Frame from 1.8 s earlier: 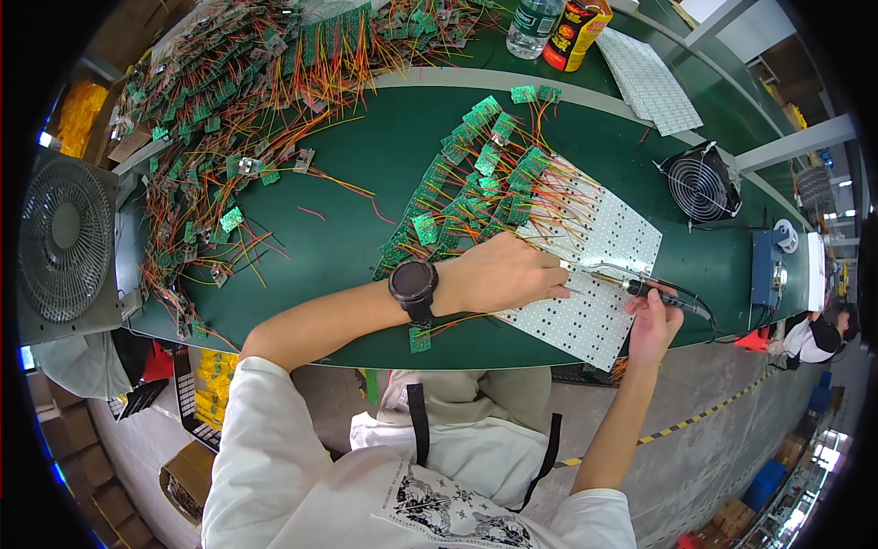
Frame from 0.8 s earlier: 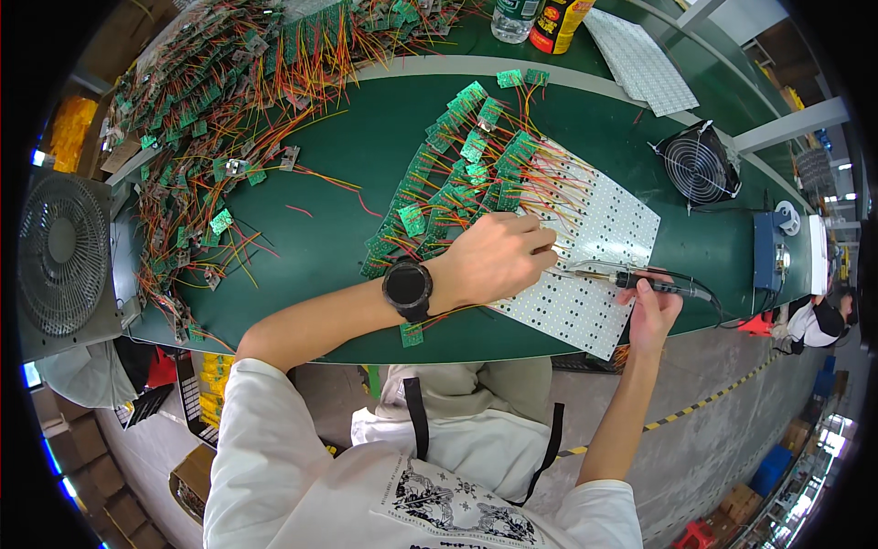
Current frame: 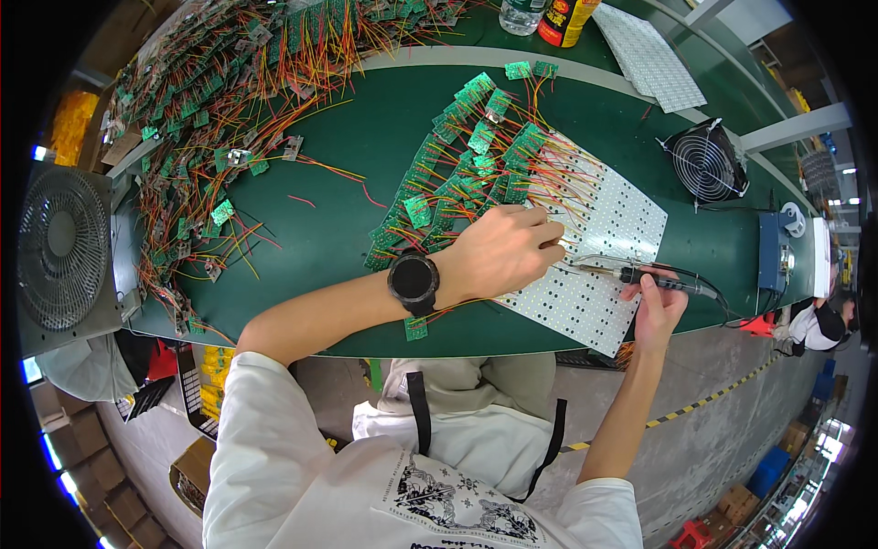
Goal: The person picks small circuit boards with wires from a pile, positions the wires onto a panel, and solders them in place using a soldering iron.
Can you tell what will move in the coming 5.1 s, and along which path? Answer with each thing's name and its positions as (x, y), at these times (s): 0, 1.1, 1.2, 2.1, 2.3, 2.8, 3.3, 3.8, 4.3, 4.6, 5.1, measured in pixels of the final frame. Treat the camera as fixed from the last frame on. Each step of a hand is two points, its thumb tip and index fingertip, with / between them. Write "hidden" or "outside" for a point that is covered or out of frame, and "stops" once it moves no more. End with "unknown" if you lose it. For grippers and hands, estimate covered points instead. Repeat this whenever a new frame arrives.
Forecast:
soldering iron: (639, 277) (652, 267) (653, 270) (660, 274) stops
small green circuit board with wires: (416, 328) (437, 330) stops
small green circuit board with wires: (222, 211) (222, 211) (222, 211) (221, 220) (219, 223) hidden hidden hidden (259, 244) (277, 225) (536, 331)
left hand: (543, 263)/(542, 255) (534, 398)/(550, 339) (539, 398)/(553, 335) (224, 230)/(225, 202) (227, 228)/(224, 212) (248, 217)/(236, 202) (246, 222)/(237, 215) (233, 223)/(238, 212) (247, 216)/(252, 199) (255, 197)/(234, 172) (558, 306)/(564, 309)
right hand: (645, 278)/(645, 264) (660, 273)/(659, 262) (665, 275)/(662, 263) (671, 279)/(667, 267) stops

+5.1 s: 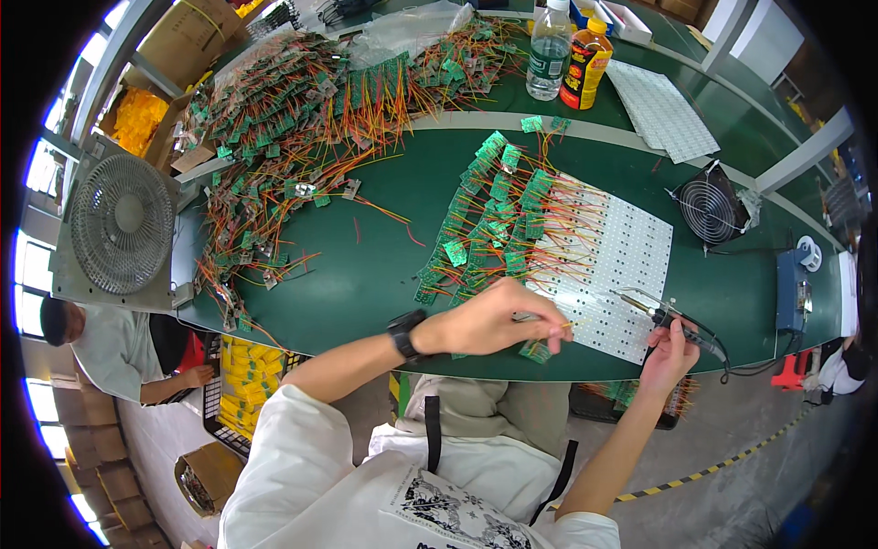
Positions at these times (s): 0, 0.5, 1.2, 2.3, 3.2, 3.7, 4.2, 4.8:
soldering iron: (668, 320) (669, 325) (675, 320) (678, 309) (655, 309) stops
left hand: (557, 331)/(564, 336) (584, 303)/(586, 301) (571, 290)/(567, 288) (578, 303)/(572, 299) (570, 291)/(565, 288) stops
right hand: (679, 322)/(675, 313) (679, 327)/(676, 320) (689, 323)/(685, 313) (685, 311)/(683, 303) (662, 310)/(662, 301) (659, 311)/(660, 302) (659, 309)/(658, 301) (666, 310)/(665, 300)

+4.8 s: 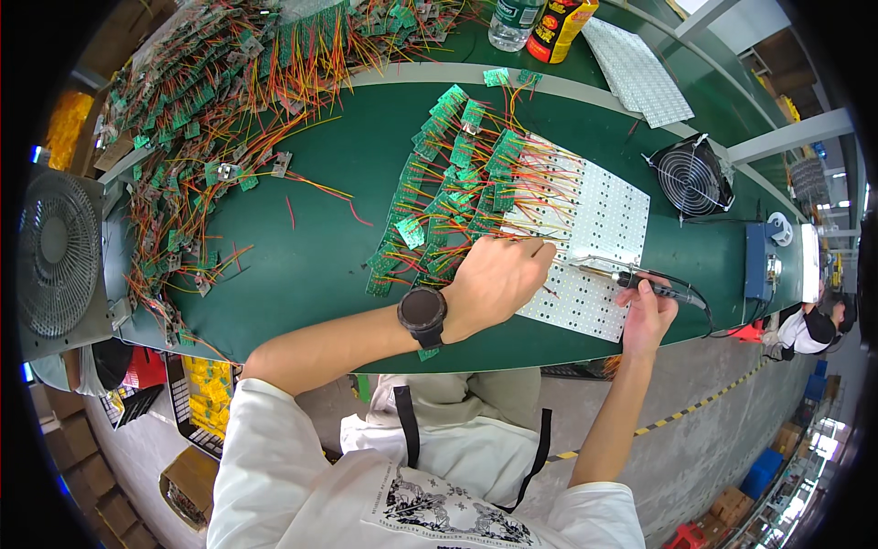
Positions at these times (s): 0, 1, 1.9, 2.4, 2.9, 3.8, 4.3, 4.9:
small green circuit board with wires: (281, 163) (281, 163) (281, 163) (281, 163) (281, 163) (274, 156) (281, 189) (316, 243)
left hand: (545, 264)/(537, 260) (532, 276)/(534, 265) (534, 278)/(535, 266) (532, 280)/(536, 266) (537, 274)/(536, 264) (277, 167)/(287, 148) (265, 178)/(276, 175) (306, 227)/(312, 218)

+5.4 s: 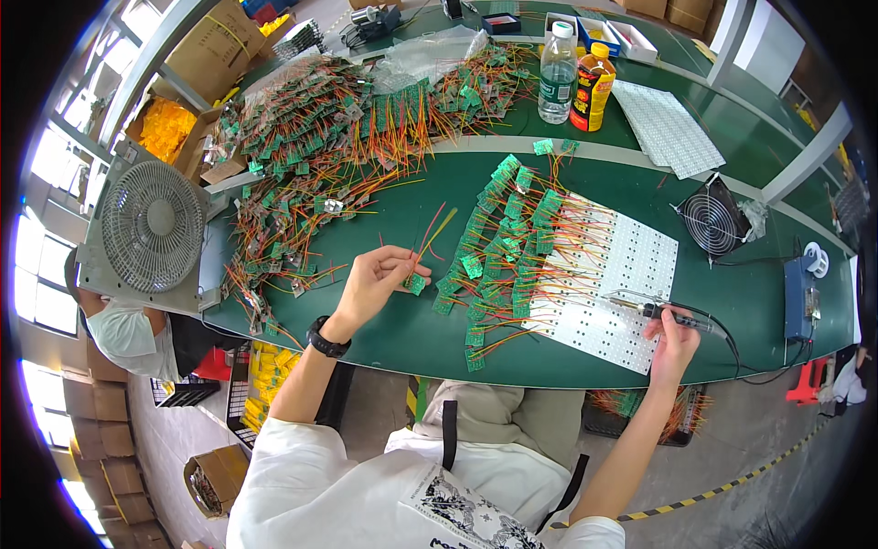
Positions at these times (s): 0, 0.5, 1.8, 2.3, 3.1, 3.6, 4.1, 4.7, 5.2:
small green circuit board with wires: (416, 284) (421, 296) hidden hidden hidden hidden hidden (476, 362) (476, 365)
left hand: (410, 261)/(417, 256) (419, 276)/(424, 272) (570, 286)/(573, 285) (566, 311)/(565, 308) (568, 314)/(564, 311) (568, 314)/(563, 310) (567, 314)/(562, 311) (571, 332)/(572, 318) (567, 316)/(567, 313)

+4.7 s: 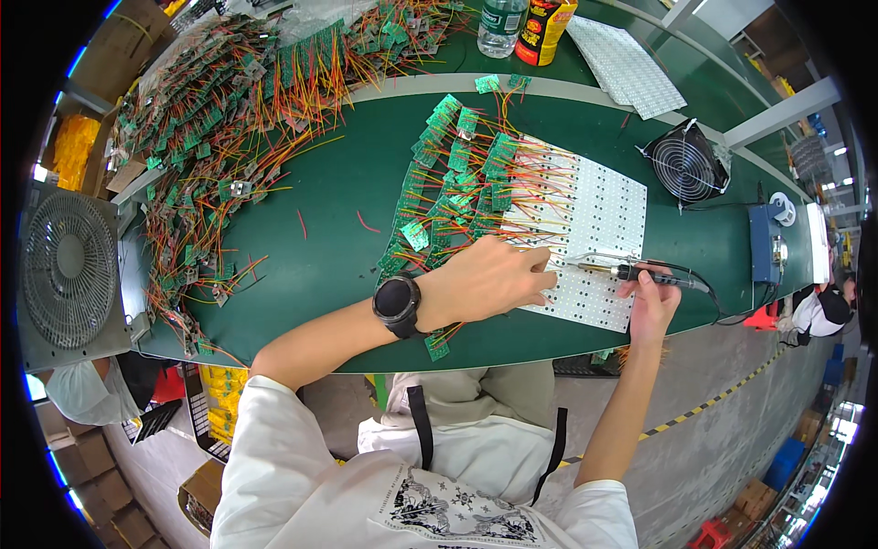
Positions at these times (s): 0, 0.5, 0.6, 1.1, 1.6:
left hand: (541, 297)/(540, 281) (534, 279)/(533, 276) stops

